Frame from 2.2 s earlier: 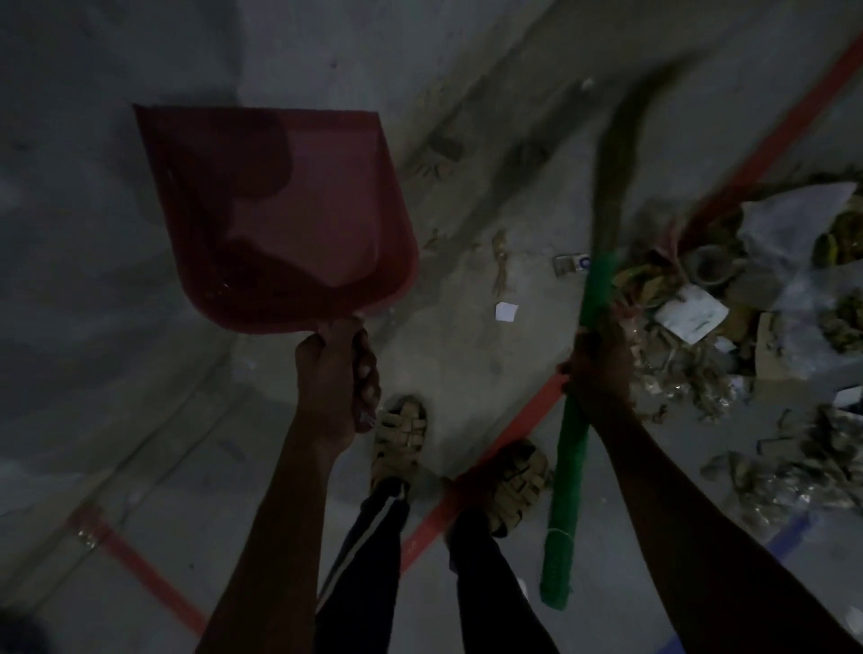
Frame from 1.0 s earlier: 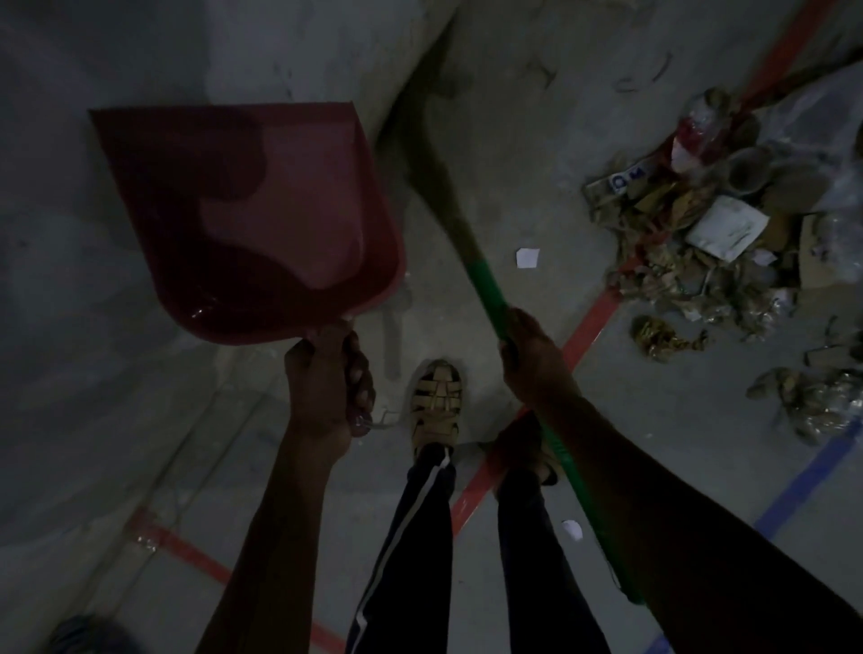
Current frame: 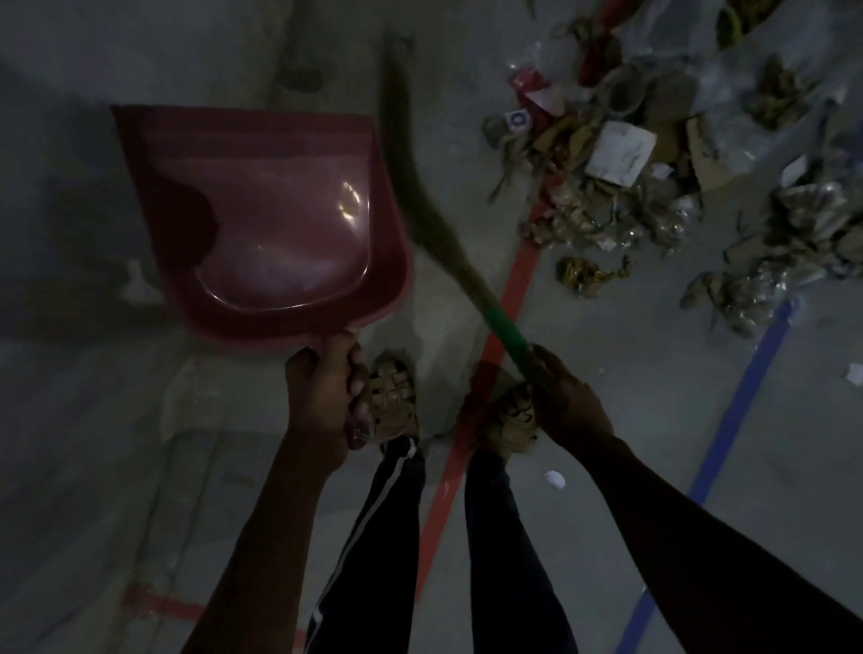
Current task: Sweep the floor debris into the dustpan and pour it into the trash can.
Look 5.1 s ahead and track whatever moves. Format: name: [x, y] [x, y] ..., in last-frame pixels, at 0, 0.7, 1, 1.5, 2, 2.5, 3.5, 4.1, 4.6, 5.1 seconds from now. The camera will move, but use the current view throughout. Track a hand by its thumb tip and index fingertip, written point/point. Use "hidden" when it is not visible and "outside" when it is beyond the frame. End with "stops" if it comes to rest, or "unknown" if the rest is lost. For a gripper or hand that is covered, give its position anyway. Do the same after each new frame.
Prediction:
red plastic dustpan: [270, 229] [243, 265] [223, 285] [245, 269] [420, 403] [565, 476] [572, 471] [606, 575] outside outside
grass broom with green handle: [502, 325] [534, 292] [406, 308] [578, 255] [593, 400] [750, 402] [704, 421] [785, 449] [751, 557] [803, 461]
left hand: [352, 331]/[358, 363] [342, 353]/[351, 373] [323, 364]/[333, 388] [338, 359]/[343, 392] [496, 472]/[507, 511] [621, 543]/[639, 586] [625, 540]/[641, 578] [669, 598]/[700, 639] outside outside
right hand: [538, 392]/[525, 347] [547, 375]/[548, 324] [446, 371]/[433, 324] [575, 326]/[597, 285] [621, 468]/[623, 422] [760, 475]/[768, 430] [724, 495]/[726, 448] [808, 512]/[805, 468] [826, 581]/[778, 544] [838, 521]/[827, 479]

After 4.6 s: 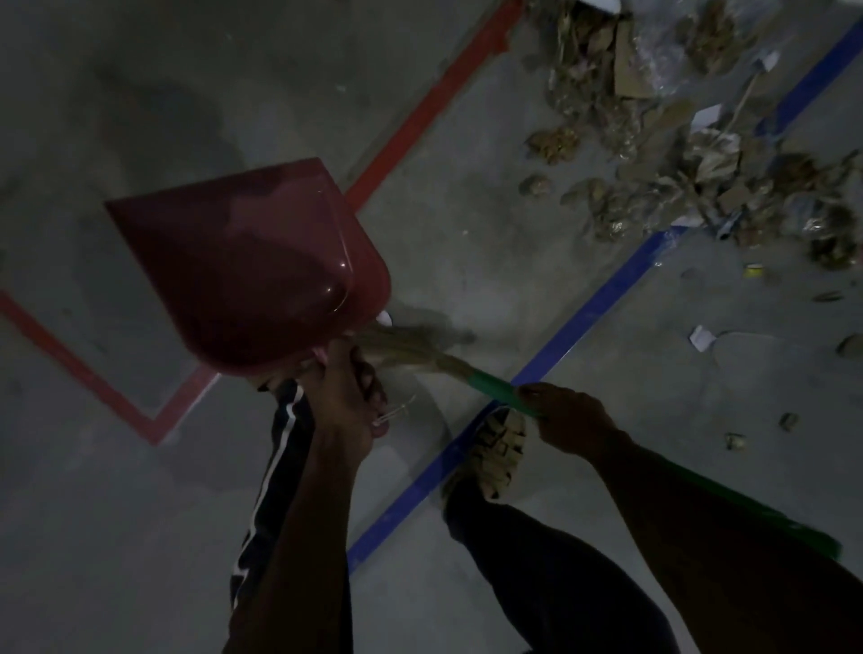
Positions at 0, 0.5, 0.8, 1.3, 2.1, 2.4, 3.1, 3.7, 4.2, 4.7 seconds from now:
red plastic dustpan: [259, 267] [285, 278] [289, 242] [233, 97] outside outside outside outside outside outside
grass broom with green handle: [488, 386] [562, 288] [531, 302] [486, 239] outside outside outside outside outside outside
left hand: [353, 338]/[356, 363] [375, 342]/[377, 372] [379, 311]/[383, 336] [306, 198]/[301, 218] outside outside outside outside outside outside
right hand: [540, 423]/[519, 384] [569, 357]/[579, 318] [547, 355]/[550, 321] [487, 320]/[500, 277] [321, 6]/outside outside outside outside outside outside

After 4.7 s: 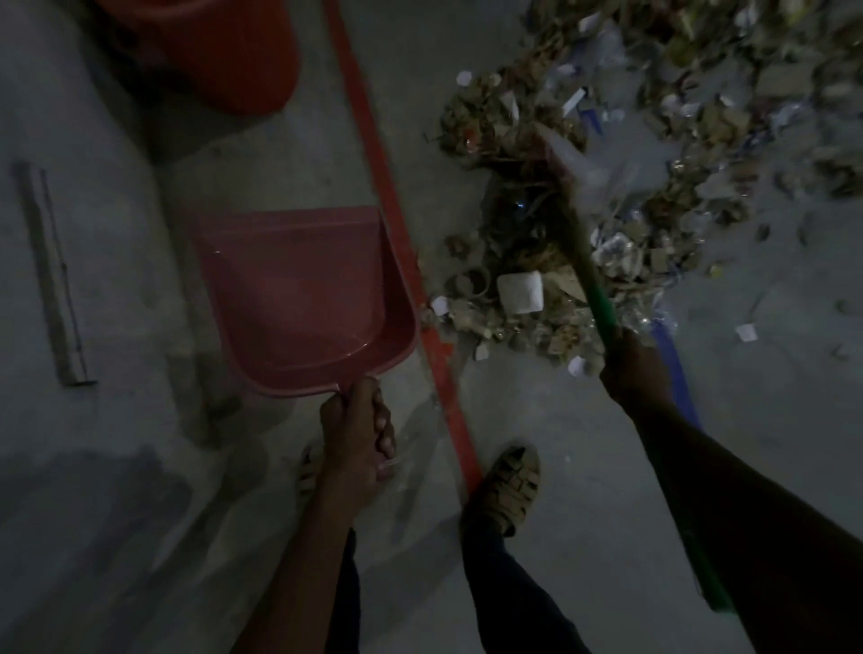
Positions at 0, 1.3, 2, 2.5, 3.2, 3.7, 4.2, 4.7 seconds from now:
red plastic dustpan: [307, 302] [344, 360] [331, 432] [327, 463] outside [623, 646] [580, 498] [612, 473]
grass broom with green handle: [597, 297] [595, 322] [512, 372] [601, 388] [725, 511] [729, 474] [652, 394] [739, 347]
left hand: [377, 391]/[379, 408] [413, 415]/[420, 436] [395, 489]/[401, 508] [413, 560]/[417, 593] outside outside [648, 521]/[676, 545] [678, 507]/[701, 525]
right hand: [606, 364]/[613, 343] [599, 380]/[599, 352] [537, 420]/[532, 395] [632, 468]/[622, 428] [826, 630]/[784, 553] [807, 517]/[762, 479] [711, 422]/[684, 399] [789, 390]/[770, 360]

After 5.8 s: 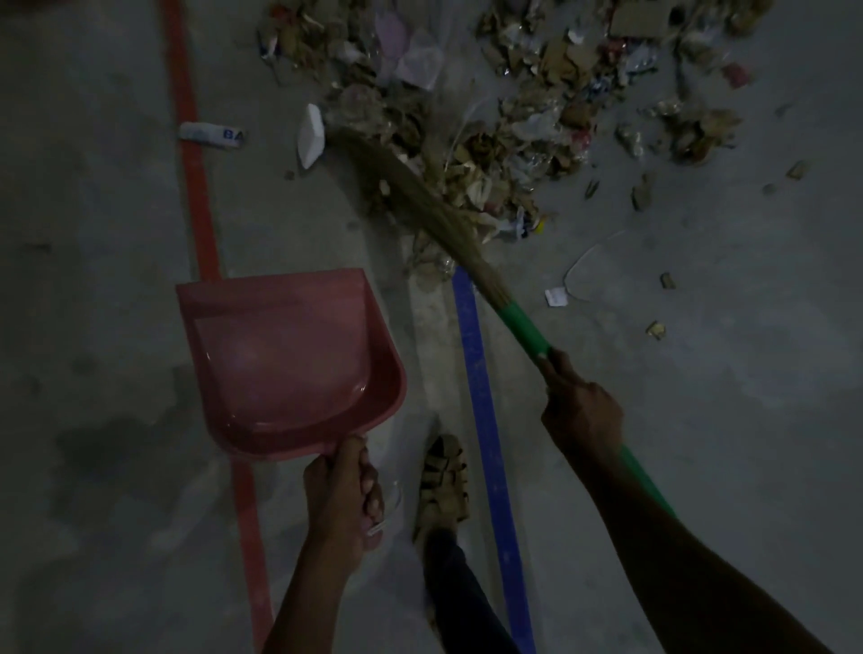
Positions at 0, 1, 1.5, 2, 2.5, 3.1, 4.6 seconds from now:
red plastic dustpan: [291, 364] [277, 312] [116, 273] outside outside [236, 72] [394, 130]
grass broom with green handle: [519, 324] [528, 298] [390, 326] [178, 226] [259, 196] [476, 262] [466, 338]
left hand: [365, 440]/[365, 465] [347, 393]/[346, 420] [208, 346]/[204, 368] [28, 305]/[14, 321] [19, 241]/[6, 249] [243, 182]/[226, 187] [351, 215]/[332, 219]
right hand: [557, 400]/[543, 352] [566, 358]/[557, 315] [437, 383]/[429, 343] [207, 270]/[213, 242] [265, 250]/[275, 222] [444, 305]/[446, 326] [423, 376]/[448, 375]

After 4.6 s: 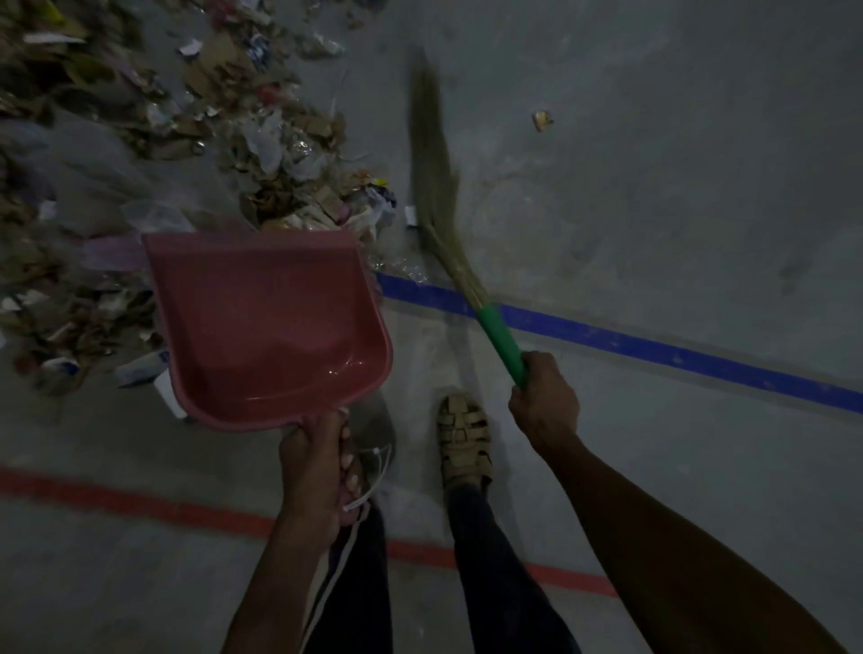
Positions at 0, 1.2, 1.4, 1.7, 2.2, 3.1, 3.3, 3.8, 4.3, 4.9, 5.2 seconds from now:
red plastic dustpan: [270, 330] [297, 271] [388, 218] [425, 160] [359, 64] outside outside [337, 5] outside outside outside
grass broom with green handle: [495, 328] [556, 309] [633, 255] [623, 225] [567, 100] outside outside outside outside outside outside
left hand: [344, 412]/[345, 438] [372, 382]/[380, 406] [455, 329]/[464, 352] [478, 265]/[485, 284] [435, 157]/[443, 168] outside outside [438, 50]/[450, 40] outside outside outside
right hand: [517, 388]/[524, 362] [582, 397]/[593, 364] [647, 339]/[662, 304] [635, 287]/[642, 276] [603, 170]/[604, 137] outside outside [514, 10]/outside outside outside outside

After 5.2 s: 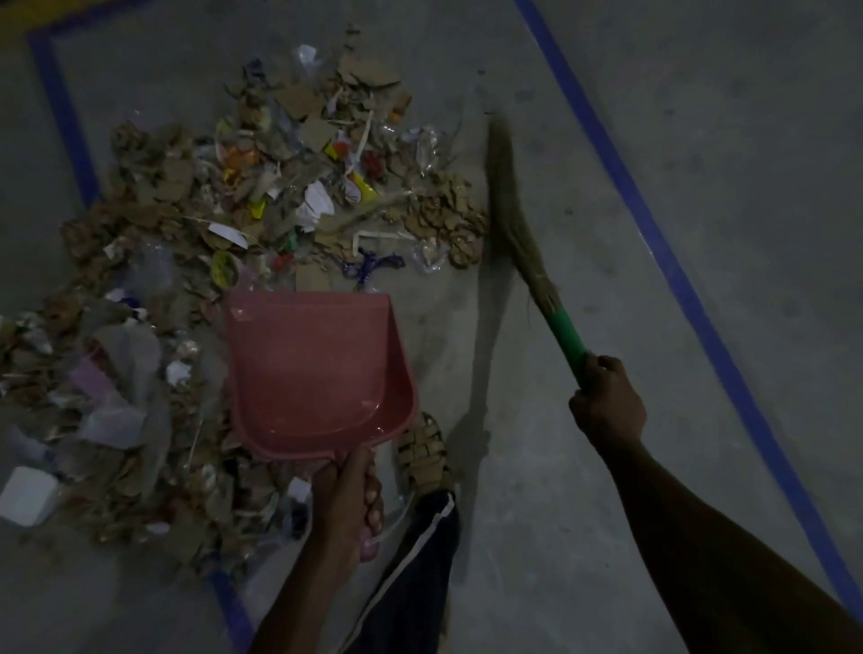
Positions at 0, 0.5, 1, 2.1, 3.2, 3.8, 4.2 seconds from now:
red plastic dustpan: [320, 375] [305, 319] [314, 290] [353, 364] [195, 347] [316, 130] [353, 127]
grass broom with green handle: [564, 332] [496, 325] [561, 238] [515, 190] [395, 176] [497, 61] [467, 88]
left hand: [366, 461]/[369, 476] [372, 395]/[375, 405] [394, 349]/[400, 359] [442, 384]/[460, 397] [307, 377]/[313, 387] [392, 176]/[403, 175] [428, 169]/[435, 165]
right hand: [580, 398]/[586, 363] [551, 368]/[532, 330] [602, 300]/[594, 258] [576, 229]/[552, 199] [470, 210]/[445, 171] [532, 99]/[524, 68] [508, 118]/[490, 95]

